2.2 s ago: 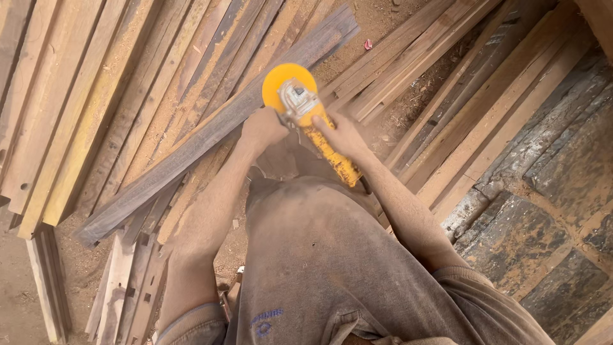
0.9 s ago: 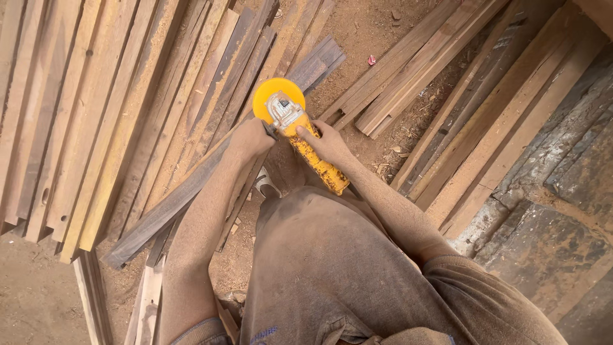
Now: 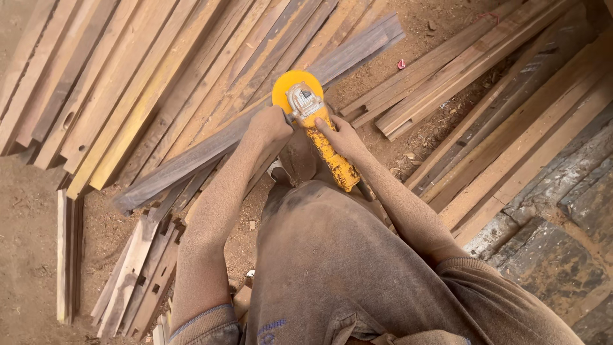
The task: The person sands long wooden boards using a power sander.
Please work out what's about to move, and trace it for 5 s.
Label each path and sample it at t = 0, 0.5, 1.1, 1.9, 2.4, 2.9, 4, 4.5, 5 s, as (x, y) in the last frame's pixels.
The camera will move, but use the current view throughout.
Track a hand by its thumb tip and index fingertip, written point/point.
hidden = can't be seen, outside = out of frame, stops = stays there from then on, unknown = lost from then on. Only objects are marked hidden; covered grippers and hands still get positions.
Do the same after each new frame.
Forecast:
yellow power sander: (312, 122) (204, 203) (242, 276) (237, 243) (207, 208) (203, 147) (205, 156) (246, 138) (306, 104)
bunch of dark grey wooden boards: (257, 117) (257, 117) (253, 123) (227, 111) (216, 110) (249, 86) stops
left hand: (283, 129)/(277, 127) (211, 220)/(207, 222) (262, 285)/(266, 287) (249, 258)/(250, 258) (219, 227)/(217, 228) (211, 169)/(212, 169) (205, 179)/(204, 176) (239, 159)/(236, 156) (292, 126)/(289, 124)
right hand: (318, 121)/(325, 121) (204, 202)/(219, 185) (283, 116)/(254, 95) (260, 122)/(219, 86) (242, 135)/(208, 105) (191, 158)/(200, 133) (188, 164)/(213, 144) (231, 144)/(254, 130) (298, 107)/(318, 101)

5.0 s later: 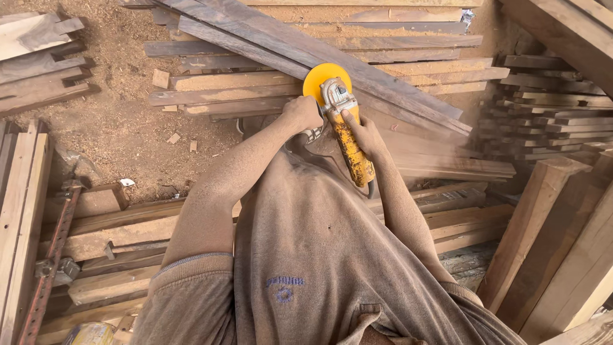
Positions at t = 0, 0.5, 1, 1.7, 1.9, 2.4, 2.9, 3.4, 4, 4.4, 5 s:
yellow power sander: (342, 117) (372, 126) (218, 59) (332, 107) (292, 90) (254, 78) (238, 74) (309, 107) (399, 155) (383, 141) (288, 97)
left hand: (314, 120)/(310, 116) (346, 120)/(344, 113) (192, 74)/(189, 69) (305, 106)/(303, 102) (267, 94)/(263, 91) (226, 82)/(224, 82) (212, 83)/(206, 86) (284, 112)/(272, 109) (375, 146)/(372, 140) (362, 131)/(356, 125) (270, 104)/(253, 96)
right hand: (344, 115)/(348, 123) (381, 120)/(368, 129) (216, 50)/(227, 65) (321, 111)/(339, 101) (278, 104)/(303, 77) (239, 96)/(263, 64) (228, 91)/(250, 61) (300, 122)/(326, 97) (392, 159)/(410, 152) (377, 146)/(396, 137) (286, 114)/(306, 99)

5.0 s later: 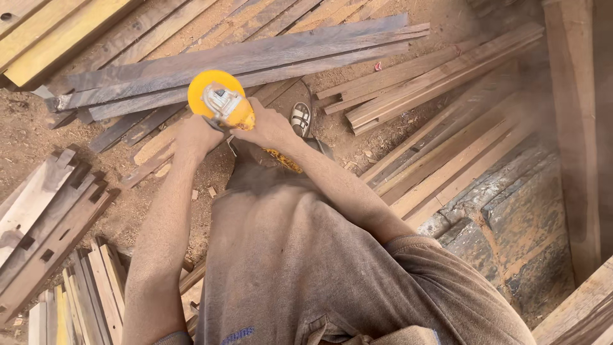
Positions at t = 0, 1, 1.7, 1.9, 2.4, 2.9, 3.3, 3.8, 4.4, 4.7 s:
yellow power sander: (235, 113) (387, 85) (361, 84) (373, 88) (234, 94) (201, 96) (332, 103) (345, 102) (293, 98) (255, 97)
left hand: (227, 127)/(212, 129) (357, 83)/(352, 73) (329, 84)/(322, 77) (342, 83)/(336, 78) (218, 107)/(203, 108) (191, 115)/(176, 115) (307, 105)/(295, 105) (321, 108)/(309, 96) (270, 105)/(257, 99) (236, 107)/(224, 112)
right hand: (234, 134)/(249, 105) (380, 90)/(401, 78) (354, 91)/(378, 76) (366, 93)/(391, 79) (231, 113)/(248, 85) (200, 119)/(225, 101) (328, 113)/(345, 111) (342, 106)/(356, 108) (287, 110)/(308, 104) (247, 116)/(272, 100)

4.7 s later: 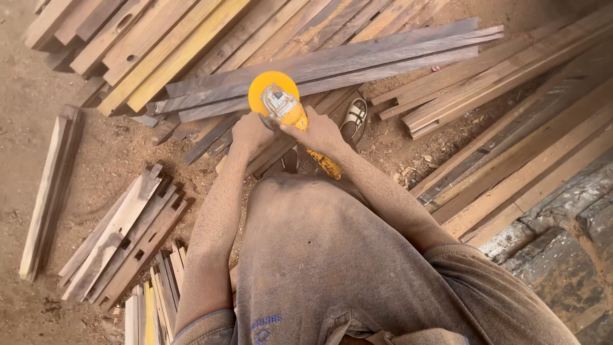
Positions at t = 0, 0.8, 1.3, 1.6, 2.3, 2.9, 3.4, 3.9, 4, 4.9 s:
yellow power sander: (289, 113) (240, 171) (225, 224) (244, 227) (246, 93) (218, 83) (215, 88) (231, 75) (244, 67) (214, 99)
bunch of dark grey wooden boards: (324, 72) (324, 72) (279, 76) (276, 97) (272, 106) stops
left hand: (272, 122)/(262, 127) (240, 191)/(233, 191) (240, 234)/(239, 237) (255, 238)/(257, 239) (254, 118)/(249, 123) (236, 129)/(233, 140) (237, 132)/(236, 144) (257, 119)/(256, 131) (269, 114)/(267, 125) (249, 134)/(251, 147)
right hand: (282, 130)/(304, 114) (267, 142)/(267, 94) (318, 82)/(280, 42) (313, 107)/(272, 75) (255, 121)/(233, 82) (234, 100)/(214, 67) (232, 99)/(211, 68) (248, 91)/(224, 58) (261, 84)/(237, 47) (233, 109)/(200, 85)

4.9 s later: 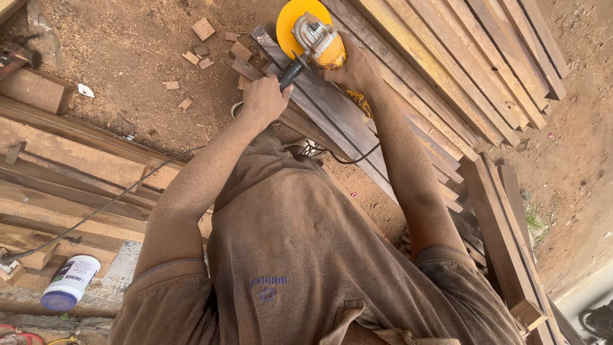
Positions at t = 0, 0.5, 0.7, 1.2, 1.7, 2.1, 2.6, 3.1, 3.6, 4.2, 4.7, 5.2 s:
yellow power sander: (326, 50) (358, 101) (367, 117) (397, 161) (394, 163) (398, 177) (420, 208) (434, 219) (441, 225) (430, 212) (440, 222) (420, 198)
left hand: (291, 88)/(273, 88) (323, 130)/(305, 129) (331, 143)/(313, 140) (360, 179)/(345, 173) (360, 181)/(345, 176) (363, 194)/(346, 186) (384, 218)/(370, 208) (399, 230)/(385, 220) (404, 238)/(392, 228) (396, 232)/(382, 225) (403, 241)/(392, 232) (382, 220)/(370, 212)
right hand: (322, 74)/(337, 34) (355, 123)/(372, 90) (361, 139)/(381, 109) (391, 181)/(409, 153) (389, 181)/(408, 157) (396, 195)/(416, 173) (417, 225)/(436, 205) (432, 237)/(450, 217) (441, 243)/(456, 223) (430, 231)/(449, 207) (443, 241)/(454, 218) (422, 216)/(436, 191)

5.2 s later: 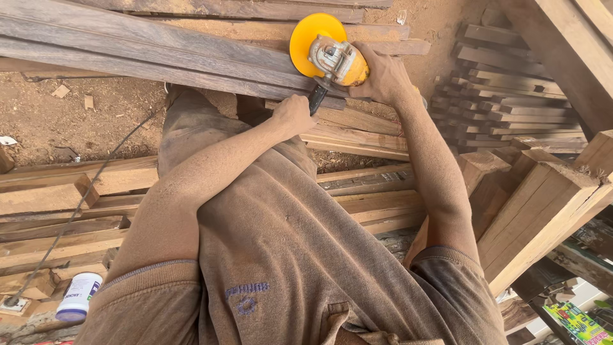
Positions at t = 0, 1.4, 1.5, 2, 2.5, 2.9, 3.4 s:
yellow power sander: (343, 64) (399, 79) (417, 94) (370, 115) (209, 67) (68, 111) (23, 216)
bunch of dark grey wooden boards: (153, 56) (153, 56) (153, 56) (153, 56) (153, 56) (153, 56) (193, 49)
left hand: (316, 118)/(302, 115) (349, 115)/(347, 108) (362, 118)/(358, 109) (331, 125)/(317, 116) (182, 108)/(175, 99) (89, 152)/(77, 148) (64, 219)/(76, 224)
right hand: (350, 89)/(354, 43) (390, 104)/(414, 67) (400, 119)/(427, 85) (388, 148)/(373, 138) (312, 140)/(300, 98) (214, 77)/(195, 15) (222, 99)/(198, 30)

